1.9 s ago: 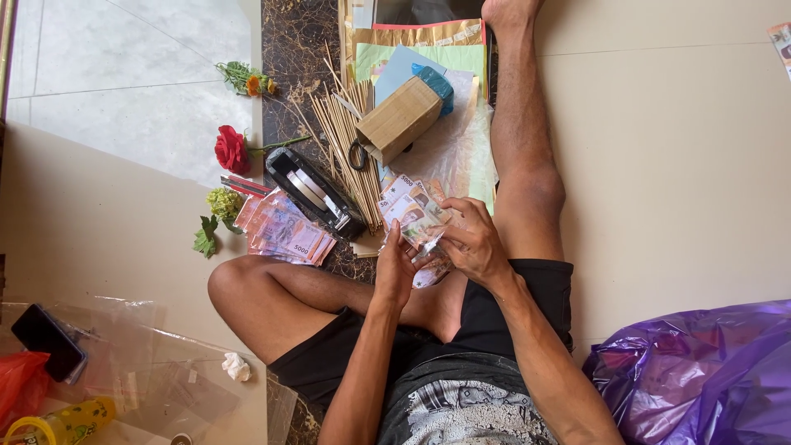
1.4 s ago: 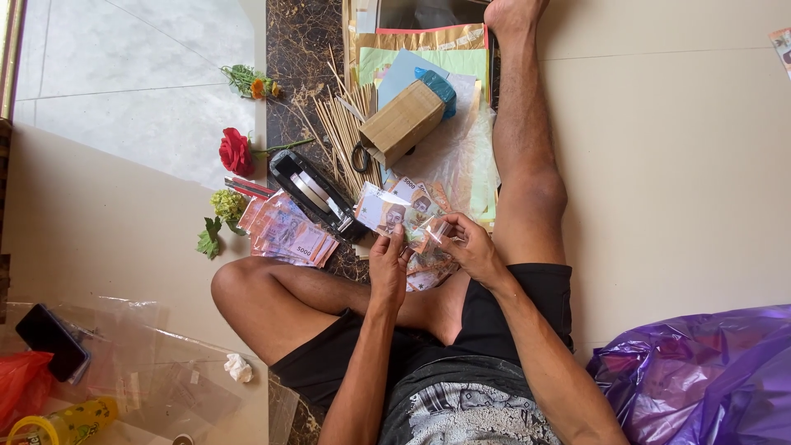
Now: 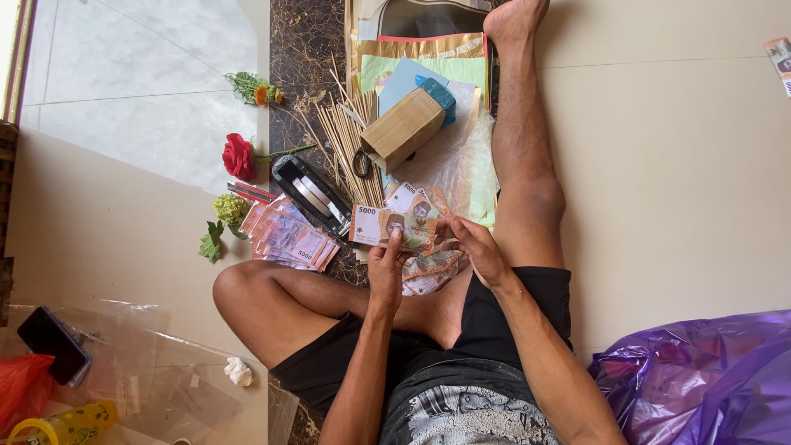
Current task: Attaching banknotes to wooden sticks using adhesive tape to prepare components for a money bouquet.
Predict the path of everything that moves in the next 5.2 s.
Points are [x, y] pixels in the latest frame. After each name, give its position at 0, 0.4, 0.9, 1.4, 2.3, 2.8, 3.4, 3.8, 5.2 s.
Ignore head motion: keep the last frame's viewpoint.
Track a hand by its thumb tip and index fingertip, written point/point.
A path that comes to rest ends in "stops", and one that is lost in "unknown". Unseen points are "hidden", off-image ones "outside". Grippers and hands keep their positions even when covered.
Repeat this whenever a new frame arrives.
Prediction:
left hand: [399, 229]/[406, 234] [406, 231]/[413, 234] [400, 228]/[407, 234] [406, 231]/[412, 235] [404, 236]/[406, 228] [404, 240]/[410, 237] [391, 245]/[399, 238] [391, 246]/[393, 241] [409, 250]/[409, 240]
right hand: [452, 219]/[431, 222] [435, 236]/[435, 235] [433, 239]/[436, 235] [434, 238]/[435, 236] [445, 228]/[450, 222] [442, 231]/[448, 224] [417, 257]/[416, 256] [423, 251]/[418, 250] [430, 238]/[430, 235]

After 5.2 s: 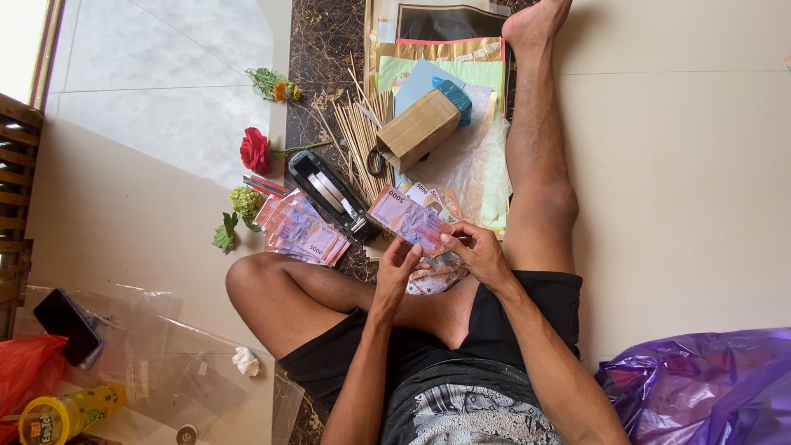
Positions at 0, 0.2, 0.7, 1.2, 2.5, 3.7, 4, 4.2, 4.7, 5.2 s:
5000 rupiah banknote in clear sleeve: [409, 221] [411, 221] [414, 215] [453, 186] [395, 232] [301, 218] [299, 217] [322, 217] [386, 268] [413, 278]
left hand: [419, 248]/[419, 238] [432, 250]/[430, 244] [419, 244]/[423, 243] [369, 241]/[343, 232] [412, 259]/[414, 254] [327, 240]/[328, 235] [326, 240]/[328, 236] [339, 255]/[341, 255] [367, 275]/[362, 263] [388, 263]/[391, 259]
right hand: [441, 237]/[441, 234] [441, 236]/[441, 232] [447, 231]/[446, 232] [484, 212]/[478, 214] [429, 252]/[425, 254] [359, 215]/[364, 217] [361, 220]/[365, 221] [356, 219]/[357, 209] [376, 279]/[375, 263] [395, 256]/[392, 254]

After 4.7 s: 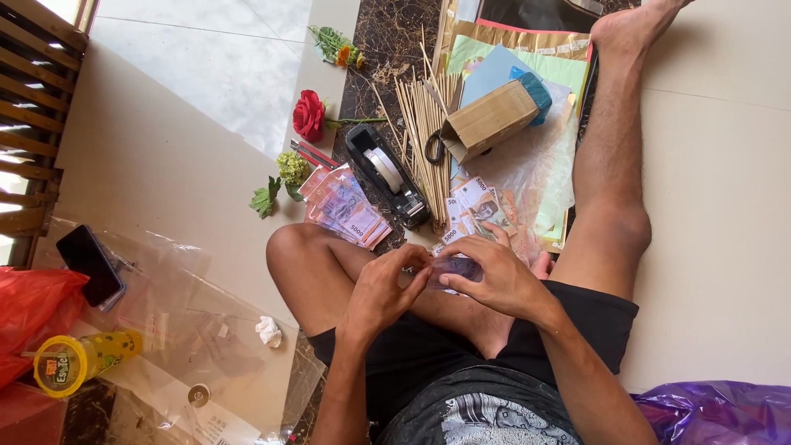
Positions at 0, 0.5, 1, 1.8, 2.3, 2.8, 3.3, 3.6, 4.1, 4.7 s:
5000 rupiah banknote in clear sleeve: [454, 269] [471, 282] [453, 271] [397, 254] stops
left hand: [432, 273]/[428, 261] [445, 262]/[448, 258] [438, 250]/[441, 248] [369, 230]/[372, 229] [371, 230]/[375, 230] [375, 229]/[377, 230] [364, 230]/[367, 227] stops
right hand: [441, 279]/[440, 262] [458, 257]/[453, 254] [458, 245]/[455, 244] [407, 199]/[410, 204] [408, 195]/[410, 197] [409, 198]/[409, 188] [420, 211]/[424, 199] [423, 216]/[430, 203] [428, 214]/[437, 207] [423, 221]/[422, 221]

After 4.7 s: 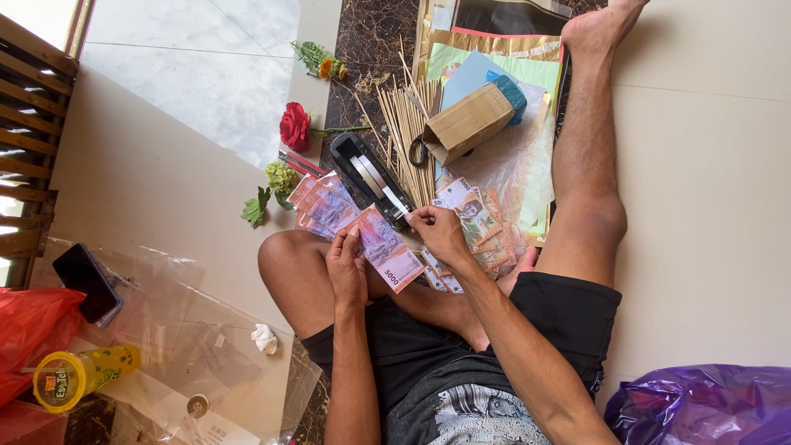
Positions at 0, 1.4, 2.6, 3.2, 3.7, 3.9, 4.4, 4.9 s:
5000 rupiah banknote in clear sleeve: [383, 250] [409, 247] [412, 254] [413, 249] [377, 234] [317, 209] [324, 205] [324, 205]
left hand: [353, 232]/[357, 230] [392, 236]/[396, 235] [394, 239]/[399, 240] [393, 236]/[396, 241] [346, 223]/[349, 225] [289, 199]/[292, 205] [290, 192]/[265, 184] [440, 240]/[445, 227]
right hand: [408, 219]/[407, 219] [414, 239]/[413, 240] [407, 237]/[409, 244] [407, 239]/[423, 254] [431, 220]/[437, 239] [472, 213]/[481, 215] [475, 219]/[489, 198] [488, 207]/[490, 200]

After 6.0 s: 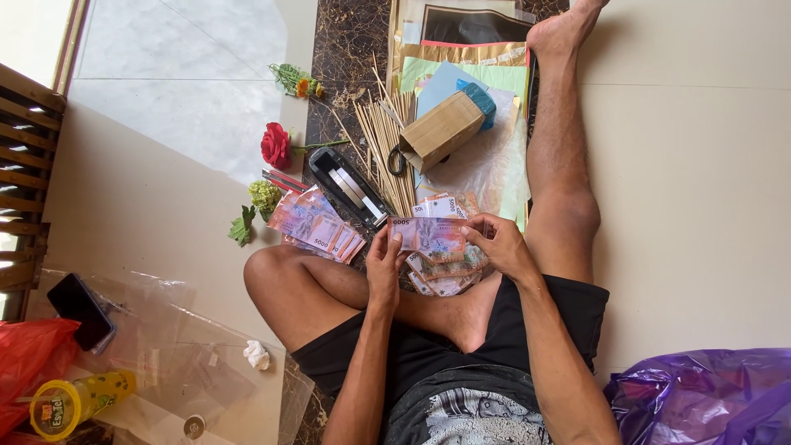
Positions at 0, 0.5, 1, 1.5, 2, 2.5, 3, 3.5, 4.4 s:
5000 rupiah banknote in clear sleeve: [428, 236] [439, 261] [441, 274] [438, 281] [437, 275] [440, 272] [440, 272] [432, 267] [401, 282]
left hand: [400, 235]/[394, 222] [443, 259]/[445, 248] [430, 247]/[427, 234] [424, 246]/[425, 241] [412, 242]/[424, 230] [428, 248]/[432, 244] [427, 247]/[432, 243] [418, 244]/[425, 241] [381, 264]/[388, 257]
right hand: [463, 230]/[463, 226] [450, 252]/[447, 248] [444, 241]/[443, 231] [450, 228]/[443, 231] [444, 248]/[442, 247] [450, 238]/[450, 237] [445, 246]/[446, 244] [444, 246]/[443, 242] [377, 210]/[377, 210]

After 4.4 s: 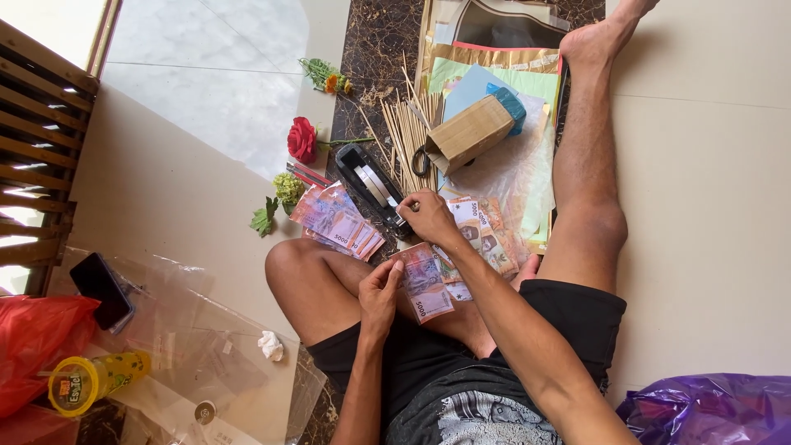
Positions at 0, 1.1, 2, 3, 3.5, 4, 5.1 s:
5000 rupiah banknote in clear sleeve: [421, 283] [392, 265] [393, 265] [396, 265] [398, 257] stops
left hand: [402, 263]/[409, 257] [362, 259]/[363, 251] [365, 258]/[365, 250] [370, 256]/[371, 248] [379, 255]/[381, 246] [383, 255]/[386, 247] [384, 254]/[387, 247]
right hand: [399, 209]/[399, 209] [408, 217]/[409, 217] [414, 221]/[416, 227] [418, 226]/[420, 227] [406, 253]/[404, 254] [402, 253]/[400, 257] [400, 251]/[407, 260]

